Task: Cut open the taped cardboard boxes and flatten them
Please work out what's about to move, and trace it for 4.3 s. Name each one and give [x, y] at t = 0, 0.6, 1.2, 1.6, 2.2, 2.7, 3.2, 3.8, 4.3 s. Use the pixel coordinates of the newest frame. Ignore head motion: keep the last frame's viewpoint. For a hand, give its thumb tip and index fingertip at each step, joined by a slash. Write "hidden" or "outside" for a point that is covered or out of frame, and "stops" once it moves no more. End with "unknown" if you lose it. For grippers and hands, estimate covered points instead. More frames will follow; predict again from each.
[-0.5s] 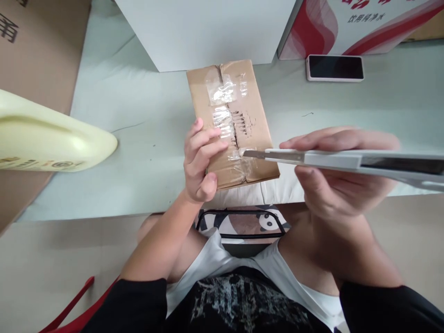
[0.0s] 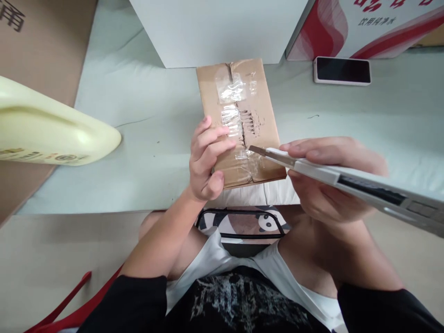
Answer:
white utility knife: [357, 186] [343, 193] [346, 201] [345, 215] [345, 228] [365, 188] [323, 160] [303, 145] [328, 139]
small taped cardboard box: [240, 122] [239, 123] [240, 121] [240, 122] [241, 125] [243, 125] [279, 160] [281, 165] [281, 166]
left hand: [220, 178]/[236, 146] [220, 177]/[237, 146] [220, 178]/[238, 147] [221, 179]/[239, 147] [222, 179]/[240, 149] [223, 179]/[240, 148] [256, 218]/[269, 188] [259, 185]/[273, 160] [271, 163]/[284, 138]
right hand: [279, 173]/[291, 161] [273, 176]/[272, 165] [272, 193]/[270, 174] [270, 207]/[270, 180] [269, 209]/[270, 188] [336, 194]/[349, 161] unknown

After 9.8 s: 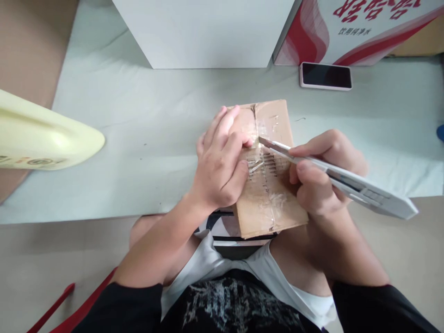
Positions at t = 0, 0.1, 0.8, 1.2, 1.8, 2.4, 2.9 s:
white utility knife: [346, 182] [346, 183] [355, 188] [374, 167] [400, 139] [329, 144] [294, 147]
small taped cardboard box: [264, 169] [264, 169] [265, 169] [266, 167] [264, 167] [248, 149] [214, 114]
left hand: [253, 167]/[252, 147] [251, 165]/[252, 146] [250, 166]/[249, 145] [248, 165]/[247, 141] [244, 159]/[257, 142] [228, 147]/[235, 129] [177, 129]/[192, 134]

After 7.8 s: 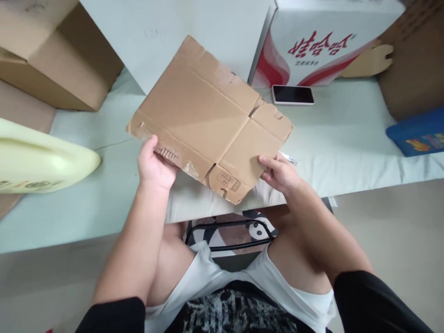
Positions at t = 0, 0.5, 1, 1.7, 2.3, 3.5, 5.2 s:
small taped cardboard box: [208, 120] [287, 92] [358, 65] stops
cardboard box with torn seam: [66, 60] [66, 60] [66, 60] [66, 60] outside [176, 155] [202, 137]
left hand: [154, 133]/[159, 130] [164, 134]/[174, 133] [170, 134]/[178, 137] [116, 137]/[137, 149] [84, 146]/[110, 161] [175, 142]/[187, 127] [183, 165]/[168, 129]

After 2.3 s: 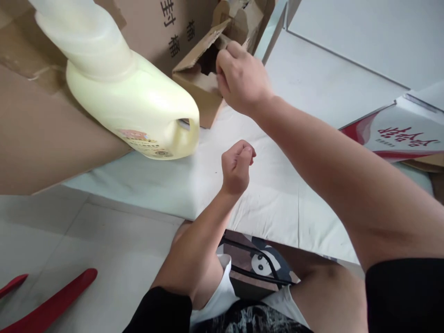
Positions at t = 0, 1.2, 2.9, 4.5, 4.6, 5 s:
white utility knife: [339, 200] [339, 200] [339, 200] hidden outside [421, 277]
cardboard box with torn seam: [205, 74] [253, 185] [253, 160] [264, 160] [265, 159] [271, 160]
left hand: [251, 146]/[253, 162] [303, 168]/[313, 160] [293, 187]/[291, 153] [316, 218]/[328, 199] stops
right hand: [222, 80]/[215, 75] [355, 234]/[339, 217] [334, 227]/[334, 211] unknown

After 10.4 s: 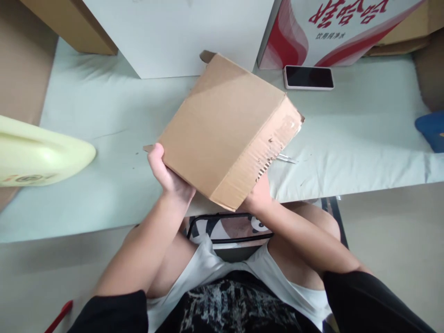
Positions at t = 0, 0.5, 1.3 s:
cardboard box with torn seam: [228, 130] [215, 129] [192, 147]
left hand: [155, 139]/[181, 132] [142, 139]/[166, 128] [148, 162]/[133, 120]

